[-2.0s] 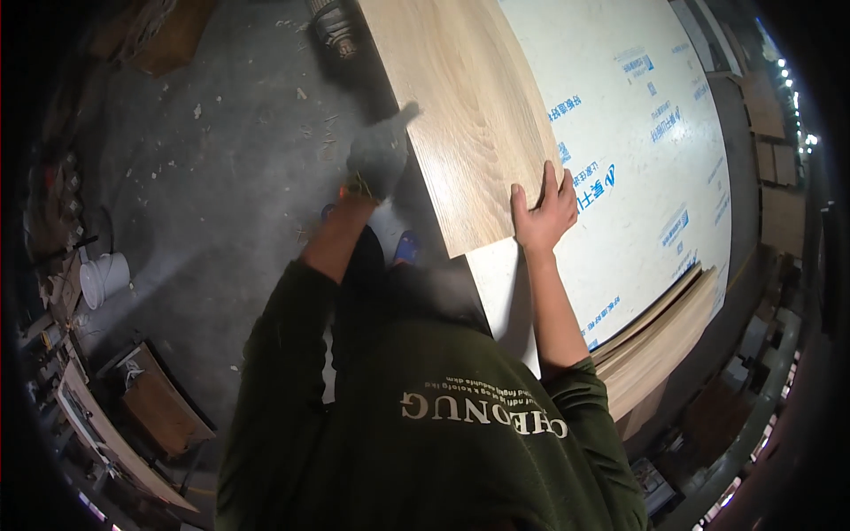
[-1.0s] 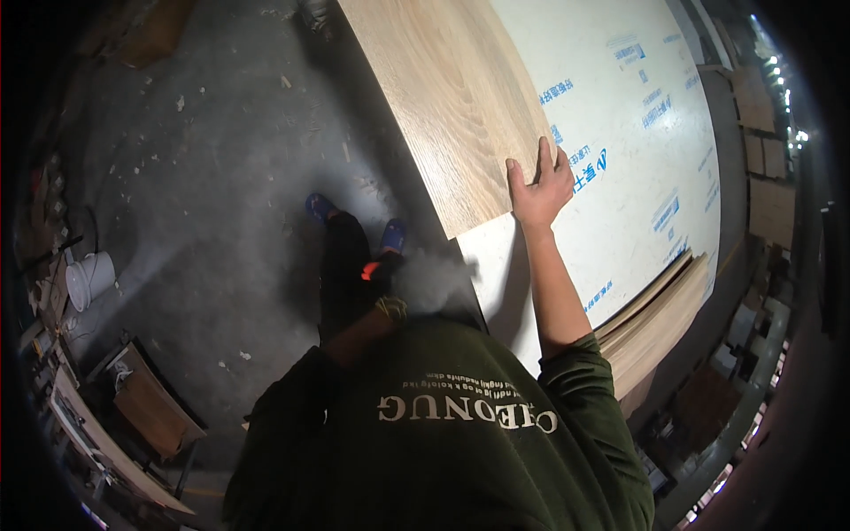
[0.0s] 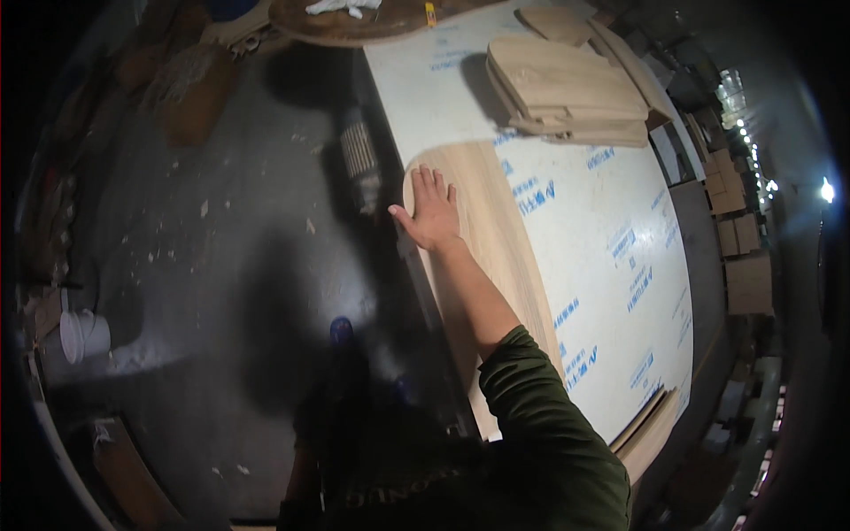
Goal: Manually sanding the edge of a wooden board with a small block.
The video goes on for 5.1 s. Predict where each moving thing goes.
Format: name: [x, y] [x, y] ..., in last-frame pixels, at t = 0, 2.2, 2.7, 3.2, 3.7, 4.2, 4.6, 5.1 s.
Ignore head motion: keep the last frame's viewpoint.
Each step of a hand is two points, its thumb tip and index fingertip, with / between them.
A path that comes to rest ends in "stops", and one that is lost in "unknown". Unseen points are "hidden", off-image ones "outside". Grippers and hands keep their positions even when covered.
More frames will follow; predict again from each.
light wood-grain board with one rounded corner: [481, 252] [533, 349] [504, 339] [488, 338] stops
scraper knife with orange and black handle: hidden [351, 447] [336, 435] [369, 421] [357, 420] [355, 421] [355, 425] [349, 420]
left hand: [333, 401]/[326, 384] [349, 463]/[359, 473] [341, 445]/[338, 427] [366, 428]/[359, 410] [356, 427]/[346, 407] [353, 429]/[345, 408] [353, 431]/[346, 410] [346, 426]/[338, 406]
right hand: [390, 209]/[417, 168] [419, 419]/[412, 415] [382, 379]/[373, 386] [401, 365]/[367, 362] [393, 368]/[368, 357] [390, 371]/[367, 360] stops

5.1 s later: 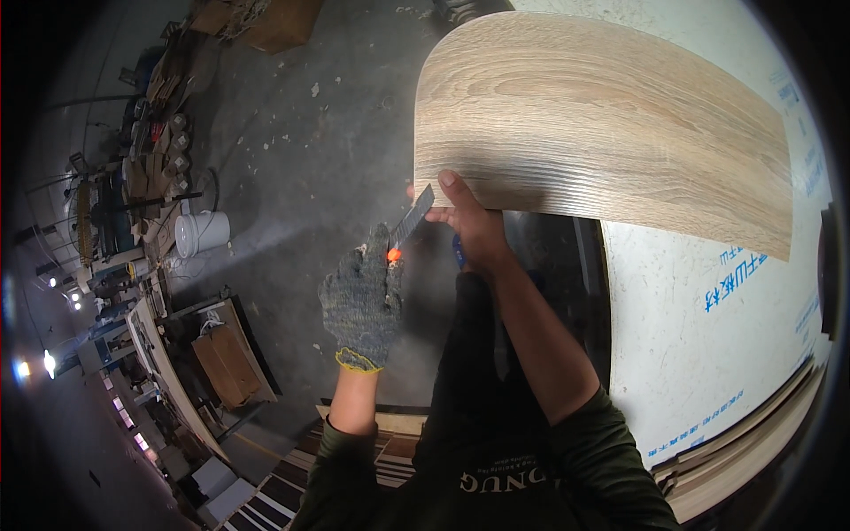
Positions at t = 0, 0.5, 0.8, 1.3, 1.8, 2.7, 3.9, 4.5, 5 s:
light wood-grain board with one rounded corner: [615, 125] [616, 124] [619, 127] [623, 129] [622, 129] [631, 173] [630, 178] [607, 160] [607, 156]
scraper knife with orange and black handle: [394, 254] [391, 229] [394, 209] [394, 165] [399, 109] [417, 163] [444, 178] [439, 237] [449, 204]
left hand: [390, 263]/[378, 228] [387, 239]/[377, 205] [390, 218]/[379, 187] [390, 177]/[381, 146] [397, 123]/[390, 94] [416, 174]/[411, 141] [439, 190]/[436, 156] [433, 245]/[431, 204] [440, 212]/[436, 178]
right hand: [444, 168]/[429, 164] [445, 168]/[432, 167] [444, 168]/[429, 166] [442, 171]/[425, 164] [449, 177]/[430, 176] [491, 269]/[470, 262] [493, 278]/[467, 261] [496, 296]/[504, 272] [507, 308]/[495, 302]

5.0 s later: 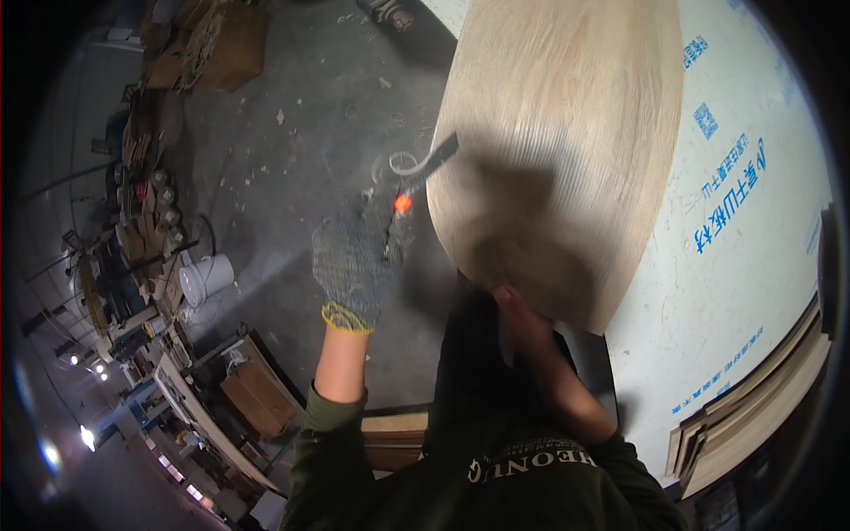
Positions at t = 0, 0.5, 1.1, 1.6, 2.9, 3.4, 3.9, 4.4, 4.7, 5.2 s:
light wood-grain board with one rounded corner: [560, 113] [558, 124] [552, 130] [552, 129] [556, 147] [590, 192] [563, 191] [545, 148] stops
scraper knife with orange and black handle: [404, 203] [415, 225] [425, 229] [426, 197] [428, 138] [434, 204] [410, 189] [434, 186] [433, 188] [412, 144]
left hand: [397, 213]/[385, 182] [412, 231]/[400, 196] [421, 238]/[412, 196] [422, 205]/[414, 169] [429, 147]/[414, 117] [443, 216]/[436, 184] [419, 187]/[407, 160] [437, 201]/[416, 168] [437, 197]/[416, 166] [416, 154]/[395, 128]
right hand: [491, 291]/[481, 286] [508, 326]/[500, 317] [524, 357]/[521, 342] [522, 360]/[515, 342] [549, 396]/[538, 377] [602, 412]/[590, 387] [594, 147]/[644, 128] [608, 128]/[655, 107] [609, 137]/[657, 113] [611, 139]/[660, 115]

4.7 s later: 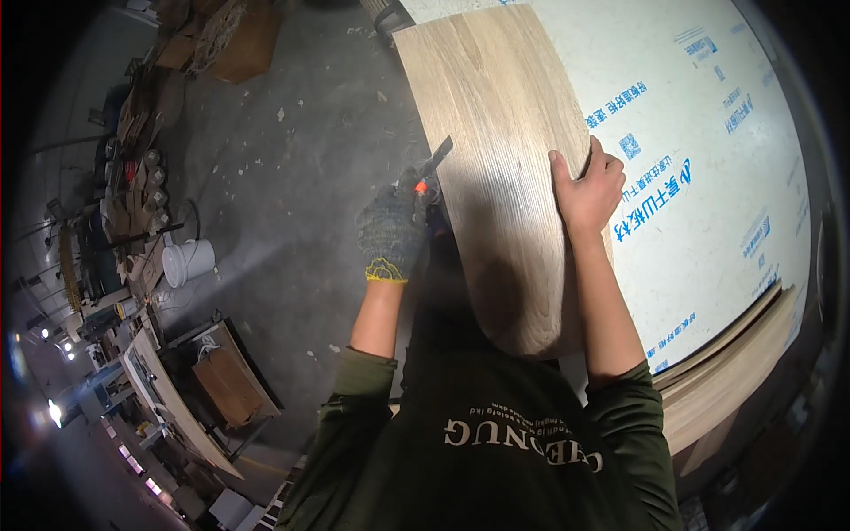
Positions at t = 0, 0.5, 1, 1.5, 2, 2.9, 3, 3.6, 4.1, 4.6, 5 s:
light wood-grain board with one rounded corner: [507, 166] [507, 164] [506, 162] [505, 159] [501, 159] [502, 158] [504, 159] [509, 148] [550, 189] [548, 182] [544, 175]
scraper knife with orange and black handle: [421, 186] [409, 153] [400, 126] [394, 103] [387, 83] [381, 68] [381, 67] [421, 174] [455, 215] [410, 179] [433, 145]
left hand: [423, 193]/[410, 169] [411, 160]/[397, 139] [402, 132]/[389, 115] [396, 109]/[383, 93] [390, 89]/[377, 76] [385, 74]/[370, 61] [384, 71]/[369, 61] [432, 173]/[431, 165] [469, 224]/[464, 223] [409, 204]/[414, 182] [438, 146]/[459, 123]
right hand: [554, 157]/[595, 141] [554, 159]/[597, 142] [556, 159]/[596, 142] [555, 161]/[598, 142] [557, 164]/[598, 145] [558, 166]/[598, 147] [559, 166]/[599, 149] [550, 163]/[587, 148] [572, 172]/[603, 153] [596, 188]/[624, 170] [600, 200]/[624, 175]

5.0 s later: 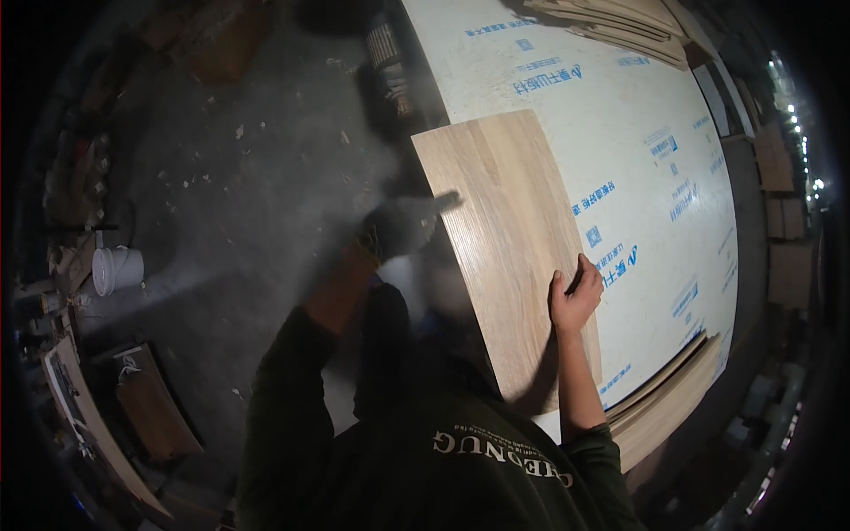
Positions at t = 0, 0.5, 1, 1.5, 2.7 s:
scraper knife with orange and black handle: [425, 212] [431, 215] [408, 159] [422, 180] [401, 181]
left hand: [428, 214]/[454, 196] [425, 213]/[444, 194] [413, 149]/[412, 142] [423, 177]/[430, 156] [420, 179]/[417, 164]

